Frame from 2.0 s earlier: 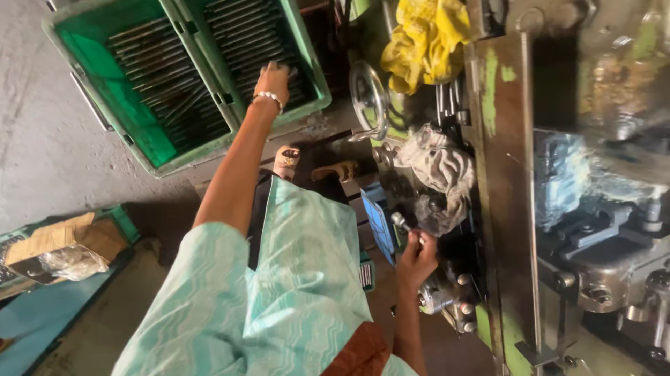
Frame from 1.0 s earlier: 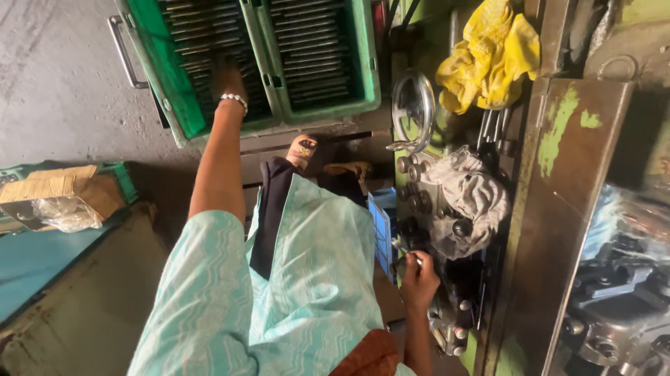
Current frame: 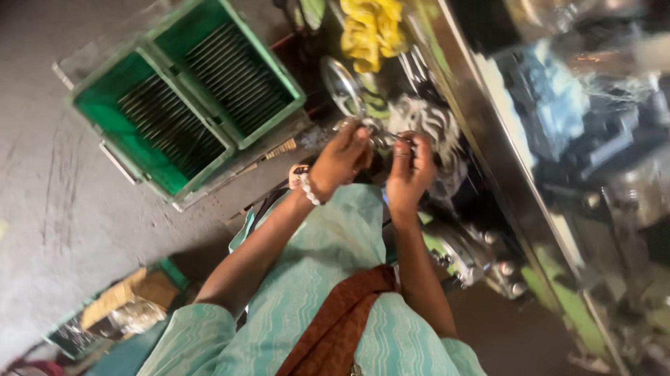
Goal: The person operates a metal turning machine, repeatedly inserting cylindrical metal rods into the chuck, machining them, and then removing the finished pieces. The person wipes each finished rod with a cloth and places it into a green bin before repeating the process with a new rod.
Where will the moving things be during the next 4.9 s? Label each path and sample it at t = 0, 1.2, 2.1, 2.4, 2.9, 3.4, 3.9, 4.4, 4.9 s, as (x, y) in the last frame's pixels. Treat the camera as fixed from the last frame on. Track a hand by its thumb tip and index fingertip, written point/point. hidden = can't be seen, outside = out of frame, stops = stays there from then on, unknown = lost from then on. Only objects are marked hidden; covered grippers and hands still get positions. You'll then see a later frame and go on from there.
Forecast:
steel rod: hidden (409, 235) (421, 166) (415, 166) (407, 166) (400, 166) (411, 175) (424, 184) (437, 194)
round metal clamp collar: (373, 128) (397, 241) (436, 152) (433, 151) (433, 152) (399, 158) (376, 162) (425, 152) (475, 162)
small metal wrench key: (396, 138) hidden (455, 176) (480, 194) (472, 214) (423, 211) hidden hidden hidden
left hand: (365, 133)/(373, 132) (402, 255)/(413, 232) (431, 140)/(421, 164) (455, 175)/(434, 177) (444, 181)/(429, 170) (401, 178)/(379, 186) (381, 173)/(366, 181) (421, 162)/(401, 167) (482, 173)/(455, 182)
right hand: (402, 142)/(402, 139) (402, 219)/(397, 226) (455, 185)/(473, 182) (477, 189)/(509, 189) (470, 212)/(492, 217) (414, 223)/(428, 224) (471, 295)/(462, 296) (512, 332)/(486, 332) (495, 214)/(513, 208)

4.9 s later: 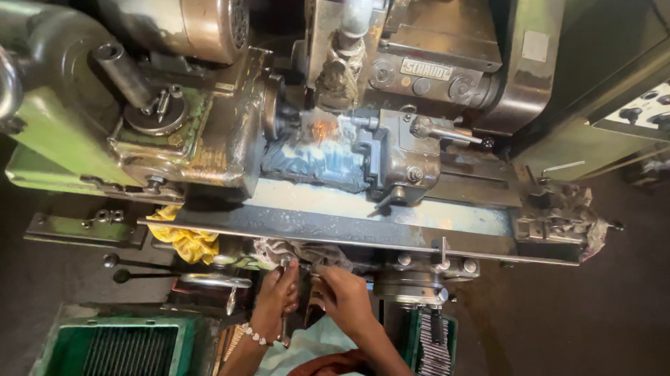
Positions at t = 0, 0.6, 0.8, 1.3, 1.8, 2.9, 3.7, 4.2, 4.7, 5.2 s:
steel rod: (284, 303) (312, 250) (322, 233) (345, 189) hidden (345, 157) (338, 129) (335, 122) (340, 124) (341, 124)
steel rod: hidden hidden hidden (335, 123) (335, 123) (335, 123) (333, 133) stops
round metal clamp collar: (286, 261) (314, 234) (320, 226) (330, 200) (369, 162) hidden hidden (313, 129) stops
round metal clamp collar: hidden hidden hidden (309, 120) (309, 120) (309, 120) (307, 132) (306, 140) stops
small metal wrench key: hidden hidden (340, 236) (356, 208) (396, 175) hidden hidden hidden hidden hidden
left hand: (295, 263)/(291, 282) (322, 235)/(315, 253) (327, 229)/(318, 248) (346, 200)/(342, 217) (384, 168)/(375, 184) (331, 147)/(330, 152) (316, 124)/(317, 125) stops
right hand: (316, 282)/(318, 269) (344, 251)/(342, 236) (351, 246)/(348, 234) (362, 205)/(362, 209) (400, 177)/(399, 183) (478, 154)/(486, 152) (474, 156)/(476, 158) (475, 153)/(483, 151) (475, 156)/(485, 153) (480, 153)/(487, 151)

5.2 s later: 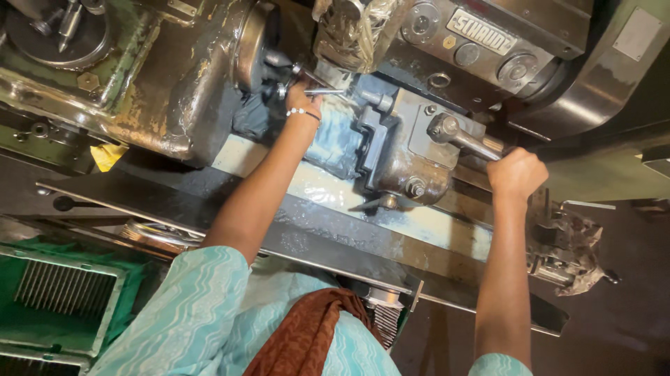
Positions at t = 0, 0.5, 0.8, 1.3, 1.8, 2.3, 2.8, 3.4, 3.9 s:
steel rod: (328, 87) (331, 76) (333, 71) (321, 80) (321, 80) (321, 80) hidden hidden hidden
steel rod: (319, 92) (328, 84) (329, 77) (304, 112) (223, 195) (60, 364) outside outside outside
round metal clamp collar: (281, 92) (285, 88) (285, 83) (273, 87) (98, 180) (68, 355) outside outside outside
small metal wrench key: hidden hidden hidden hidden hidden hidden (114, 335) (98, 340) (87, 343)
steel tailstock lever with black knob: (473, 145) (472, 150) (486, 137) (482, 152) stops
left hand: (305, 72)/(303, 67) (308, 66)/(315, 62) (305, 66)/(313, 66) (279, 68)/(293, 76) (141, 167)/(106, 154) (126, 305)/(120, 315) (87, 338)/(73, 348) (69, 348)/(71, 356) (76, 331)/(110, 344)
right hand: (501, 164)/(510, 164) (487, 179)/(501, 182) (505, 150)/(526, 141) (515, 352)/(510, 345) (381, 257)/(382, 251) (193, 282)/(187, 289) (125, 330)/(123, 342) (117, 311)/(127, 323) (86, 341)/(83, 334)

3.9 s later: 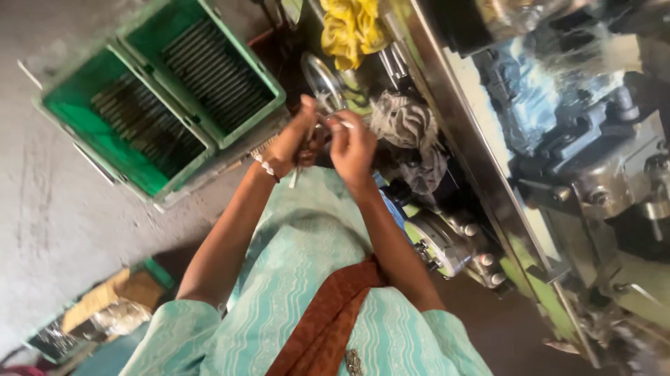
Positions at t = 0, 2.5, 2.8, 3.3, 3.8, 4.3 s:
steel rod: hidden hidden hidden (369, 158) (384, 192) (366, 173)
round metal clamp collar: (318, 122) hidden (358, 139) (381, 149) (393, 189) (388, 136)
small metal wrench key: (339, 122) hidden (376, 150) (396, 165) (401, 157) (406, 149)
left hand: (306, 107)/(316, 137) (266, 94)/(258, 91) (323, 118)/(337, 120) (375, 141)/(383, 147) (388, 201)/(395, 169) (376, 127)/(367, 160)
right hand: (339, 120)/(344, 113) (370, 212)/(374, 210) (375, 152)/(376, 151) (401, 166)/(406, 161) (402, 179)/(397, 183) (422, 162)/(424, 158)

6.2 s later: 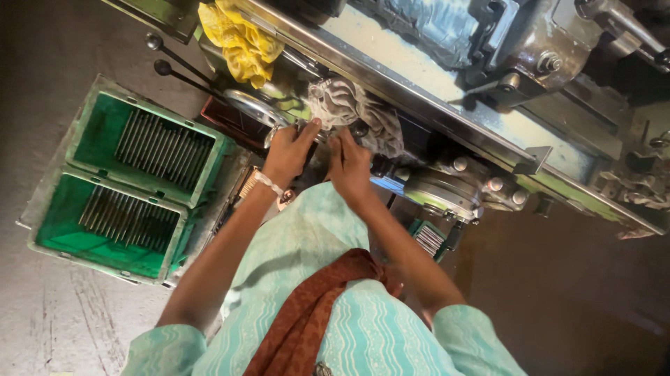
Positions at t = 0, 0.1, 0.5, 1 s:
round metal clamp collar: (304, 128) (302, 126) (267, 143) (233, 159)
left hand: (316, 122)/(309, 145) (316, 121)/(311, 141) (318, 123)/(314, 143) (240, 151)/(241, 176)
right hand: (333, 136)/(332, 140) (336, 133)/(336, 136) (340, 137)/(344, 136) (362, 137)/(366, 137)

